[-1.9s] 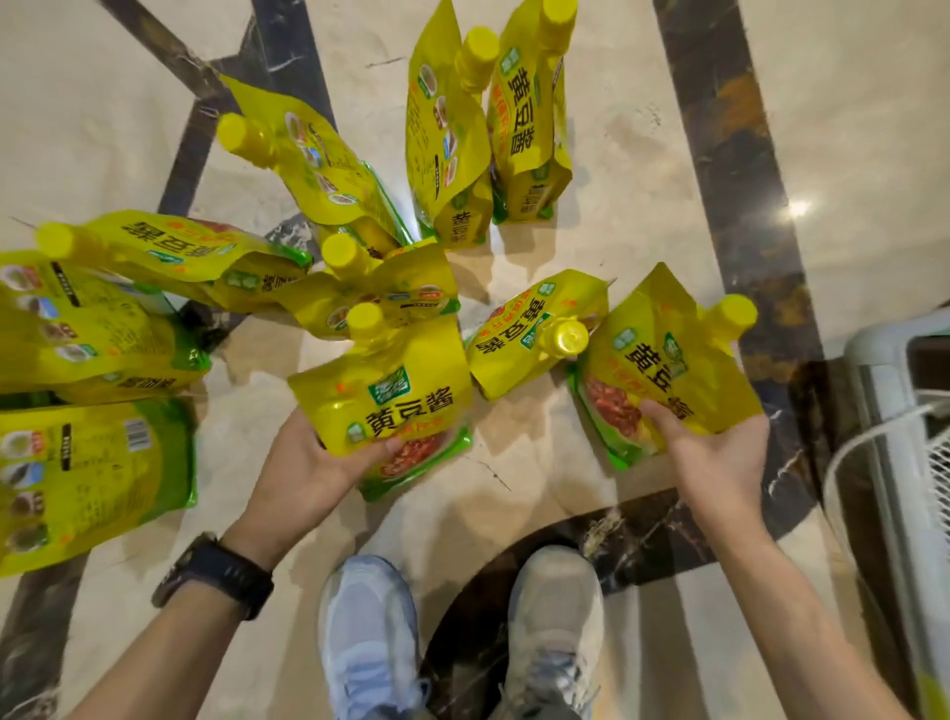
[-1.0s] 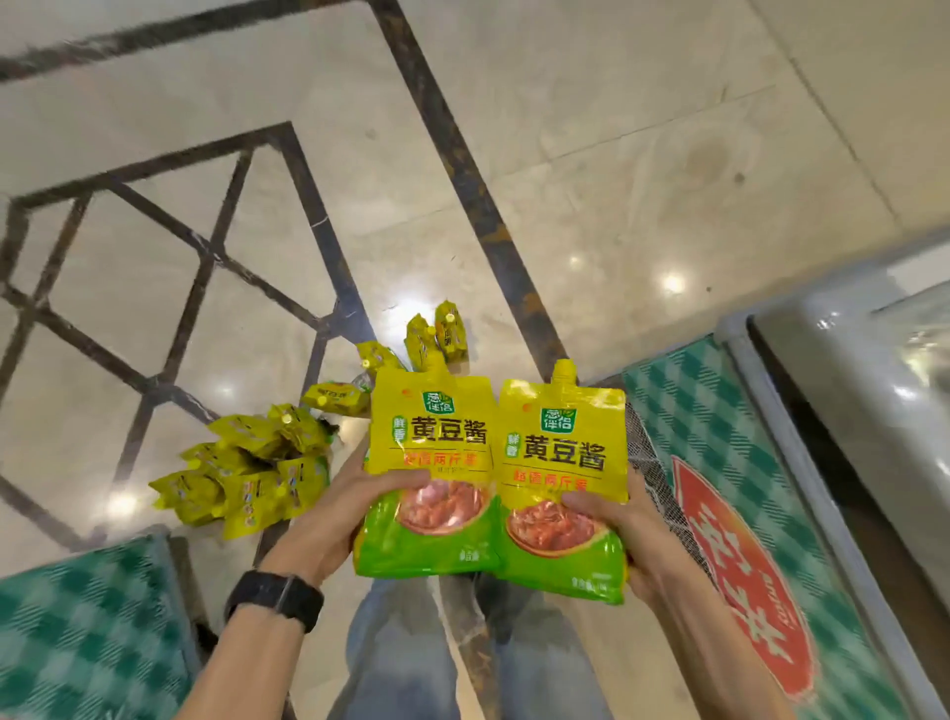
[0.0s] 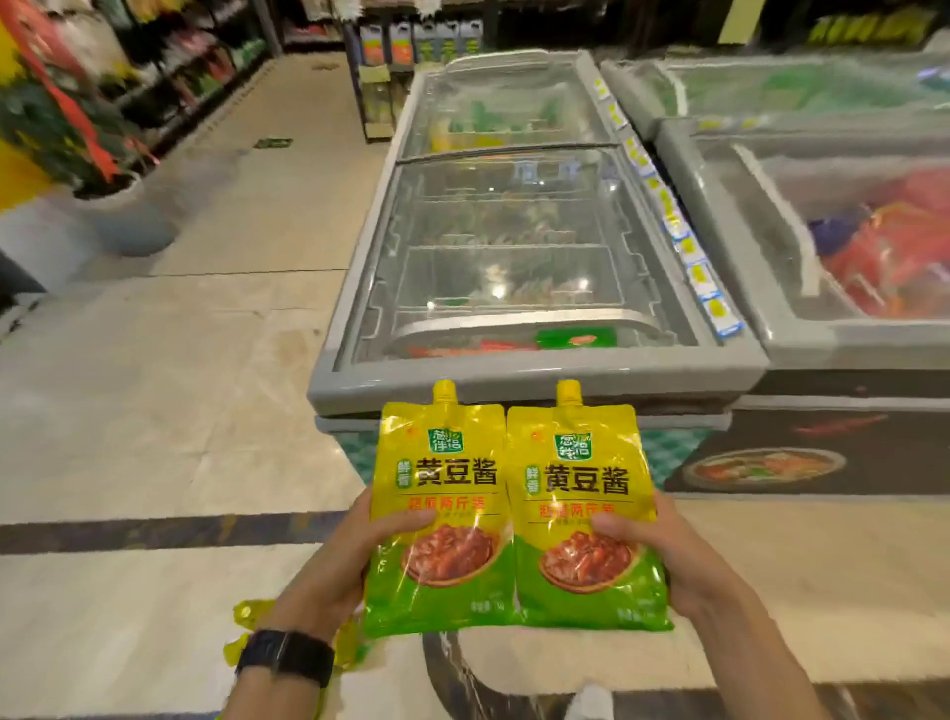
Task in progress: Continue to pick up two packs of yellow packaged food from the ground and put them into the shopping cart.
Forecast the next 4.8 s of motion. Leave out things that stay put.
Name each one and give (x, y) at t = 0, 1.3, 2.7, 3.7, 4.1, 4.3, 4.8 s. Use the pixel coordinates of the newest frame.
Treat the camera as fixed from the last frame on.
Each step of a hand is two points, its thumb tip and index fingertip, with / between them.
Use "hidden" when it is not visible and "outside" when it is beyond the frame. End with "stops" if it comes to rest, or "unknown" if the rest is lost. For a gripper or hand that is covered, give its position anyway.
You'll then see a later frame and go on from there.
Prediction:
yellow soybean paste pouch: (441, 515) outside outside outside outside outside outside
yellow soybean paste pouch: (583, 515) outside outside outside outside outside outside
left hand: (442, 524)/(439, 477) outside outside outside outside outside outside
right hand: (590, 544)/(577, 484) outside outside outside outside outside outside

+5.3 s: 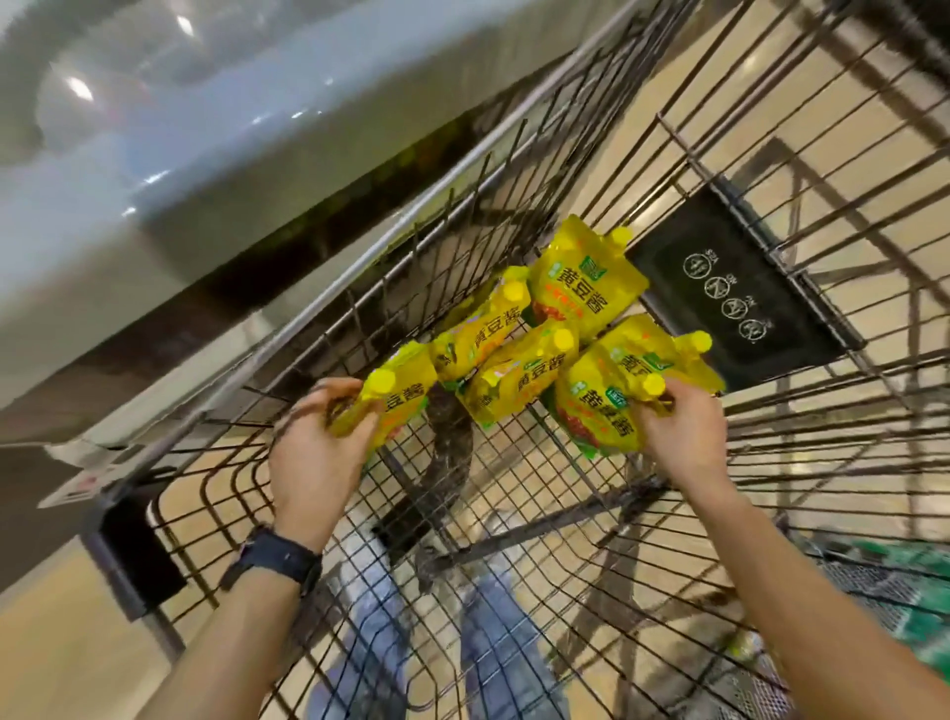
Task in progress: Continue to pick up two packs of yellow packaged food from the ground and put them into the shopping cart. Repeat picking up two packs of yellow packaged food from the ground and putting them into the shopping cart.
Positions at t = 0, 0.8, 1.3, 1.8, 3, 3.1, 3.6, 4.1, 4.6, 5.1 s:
yellow soybean paste pouch: (389, 396) (333, 538) (333, 538) hidden hidden hidden hidden hidden hidden hidden
yellow soybean paste pouch: (606, 398) (622, 467) (622, 467) hidden hidden hidden hidden hidden hidden hidden
left hand: (383, 407)/(366, 392) (240, 714)/(151, 569) unknown
right hand: (632, 403)/(640, 402) (455, 681)/(459, 524) outside unknown

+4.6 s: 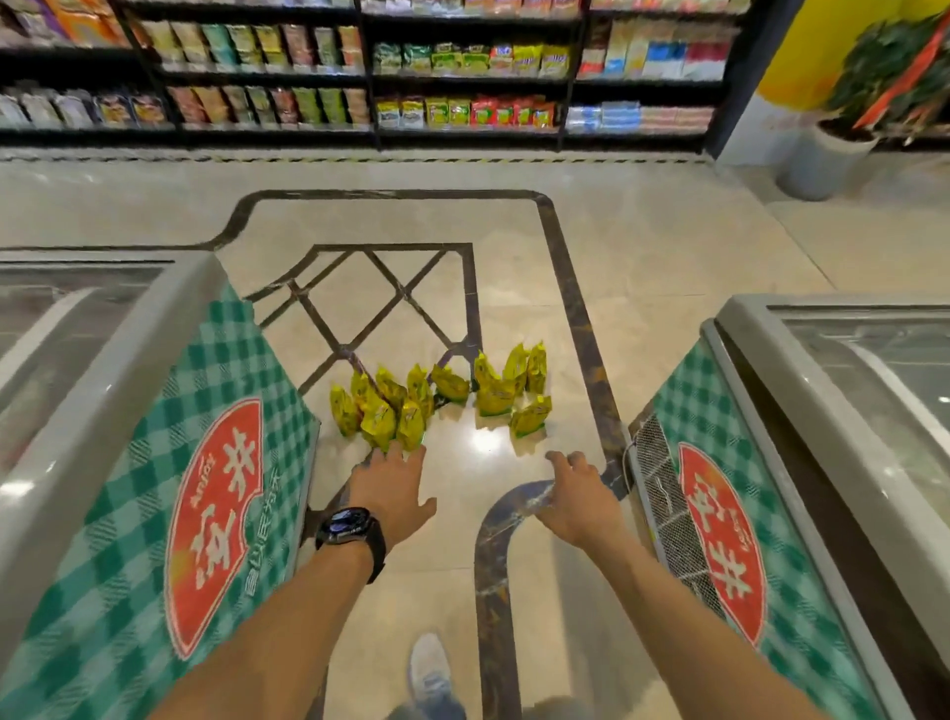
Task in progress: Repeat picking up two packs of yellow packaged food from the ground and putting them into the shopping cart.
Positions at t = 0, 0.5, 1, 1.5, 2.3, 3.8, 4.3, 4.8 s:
yellow soybean paste pouch: (411, 425) (411, 425) (411, 425) (416, 419) (427, 431) (460, 296) (546, 376) outside
yellow soybean paste pouch: (530, 417) (530, 417) (530, 417) (533, 410) (521, 441) (542, 339) (606, 472) outside
left hand: (438, 492)/(418, 445) (429, 389)/(413, 368) (423, 425)/(409, 409) (415, 416)/(412, 425) (432, 440)/(427, 420) (457, 272)/(459, 268) (552, 350)/(566, 356) outside
right hand: (537, 502)/(549, 453) (518, 393)/(527, 367) (503, 420)/(518, 403) (499, 406)/(525, 406) (504, 446)/(507, 433) (525, 302)/(539, 299) (594, 415)/(629, 433) outside

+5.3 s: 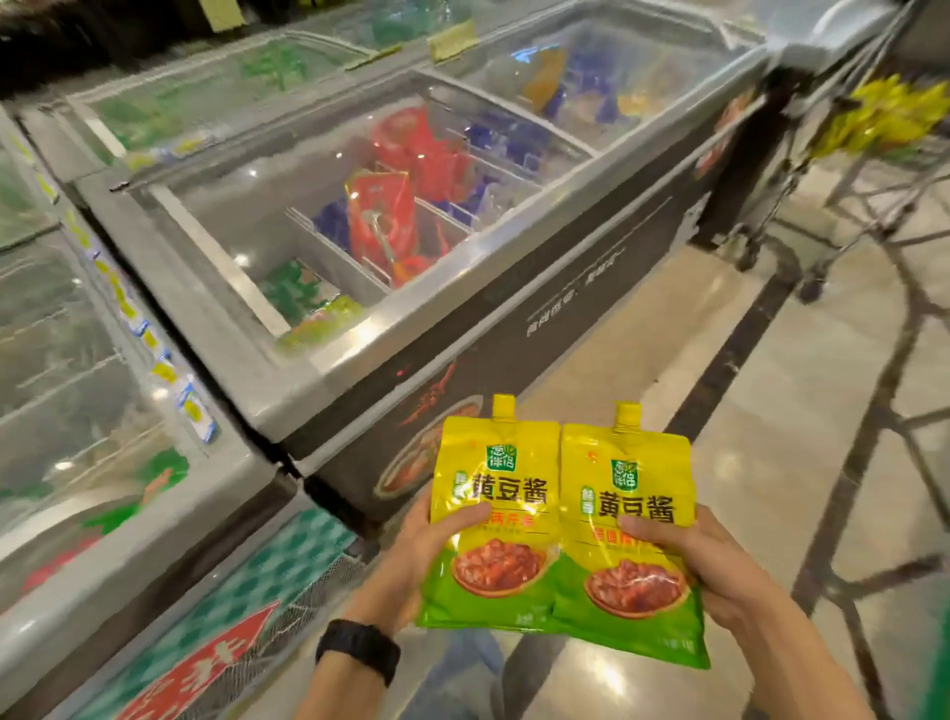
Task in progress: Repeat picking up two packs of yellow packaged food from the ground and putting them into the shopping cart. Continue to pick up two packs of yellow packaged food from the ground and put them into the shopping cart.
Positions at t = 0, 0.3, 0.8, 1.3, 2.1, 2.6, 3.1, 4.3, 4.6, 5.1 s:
yellow soybean paste pouch: (494, 523) (587, 371) (763, 247) (868, 151) outside outside outside (875, 106) (897, 84) (945, 61)
yellow soybean paste pouch: (628, 539) (697, 413) (866, 281) (949, 188) outside outside outside (901, 115) (917, 94) hidden
left hand: (493, 517)/(485, 489) (590, 361)/(579, 352) (774, 233)/(748, 247) (887, 132)/(852, 164) outside outside outside/(921, 48) (882, 113)/(860, 113) (905, 91)/(874, 94) (918, 63)/(890, 49)
right hand: (627, 548)/(604, 503) (689, 403)/(690, 391) (878, 255)/(849, 283) outside/(939, 199) outside outside outside (914, 108)/(903, 108) (920, 91)/(908, 86) (927, 55)/(903, 31)

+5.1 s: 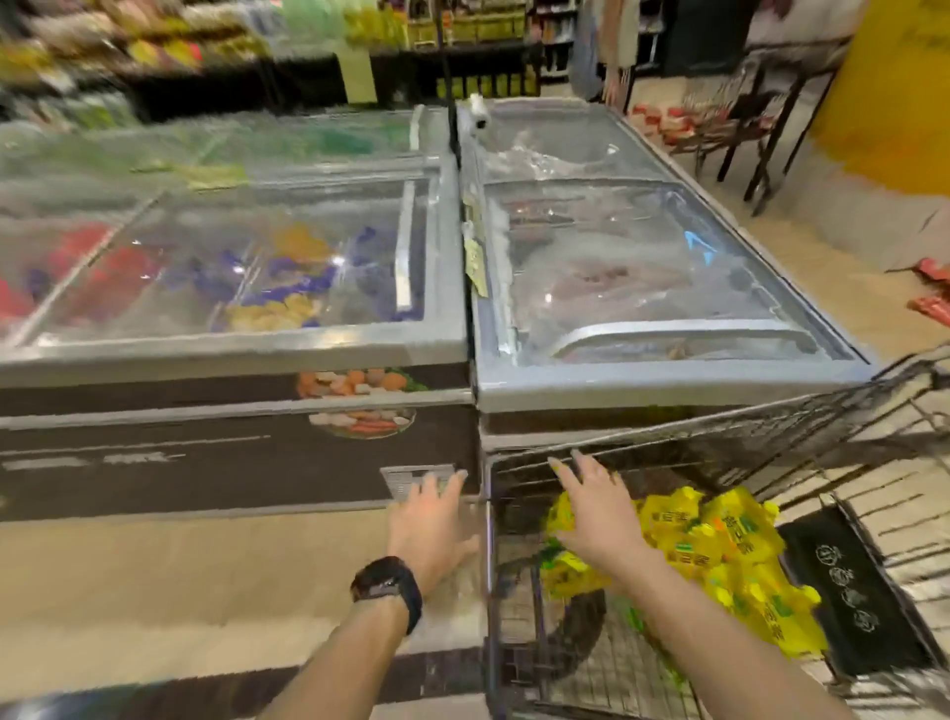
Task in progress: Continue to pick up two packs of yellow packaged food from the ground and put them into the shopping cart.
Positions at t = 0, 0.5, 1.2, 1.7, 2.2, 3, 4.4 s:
left hand: (481, 529)/(460, 464) (16, 655)/outside outside outside outside outside outside
right hand: (548, 530)/(552, 452) (136, 563)/(108, 470) outside outside outside outside outside

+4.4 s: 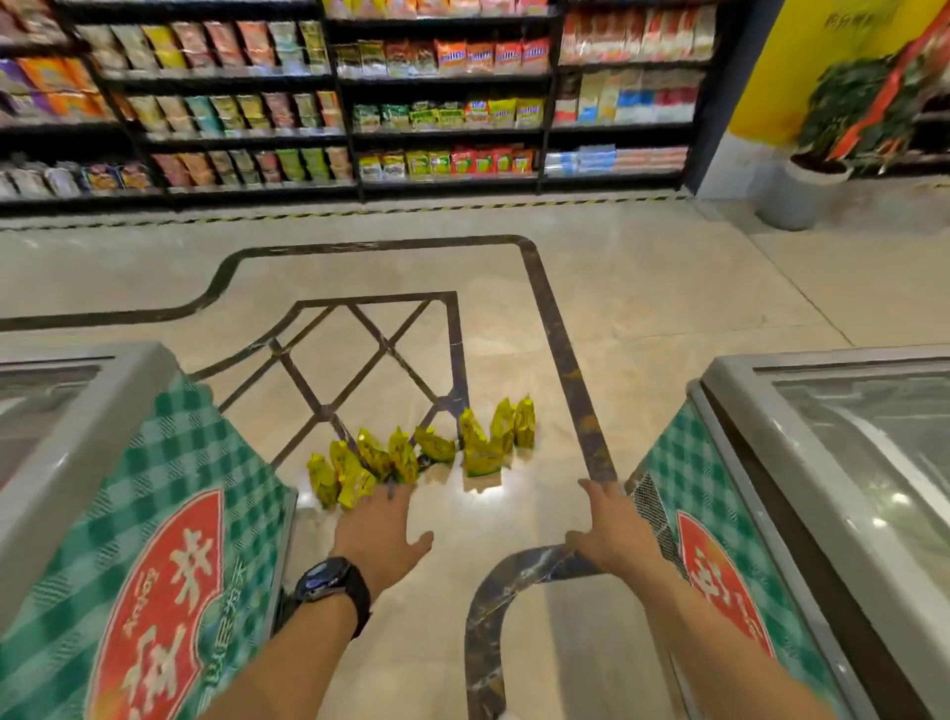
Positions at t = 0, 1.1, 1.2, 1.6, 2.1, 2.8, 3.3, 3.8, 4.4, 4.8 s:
yellow soybean paste pouch: (481, 460) (481, 460) (488, 460) (505, 470) (508, 480) (494, 456) (518, 389) (541, 328) (593, 373) (677, 514)
yellow soybean paste pouch: (524, 425) (524, 425) (524, 425) (533, 421) (541, 452) (547, 442) (595, 393) (625, 336) (652, 434) outside
left hand: (435, 525)/(412, 478) (486, 453)/(474, 440) (486, 453)/(479, 449) (516, 462)/(507, 466) (509, 472)/(507, 459) (502, 431)/(494, 429) (531, 360)/(512, 349) (548, 295)/(539, 285) (597, 341)/(606, 327) (702, 509)/(723, 483)
right hand: (567, 531)/(581, 478) (524, 434)/(541, 420) (519, 429)/(538, 419) (538, 423)/(539, 428) (535, 453)/(542, 440) (543, 432)/(542, 431) (589, 385)/(594, 374) (617, 322)/(627, 313) (638, 395)/(675, 423) (740, 693)/outside

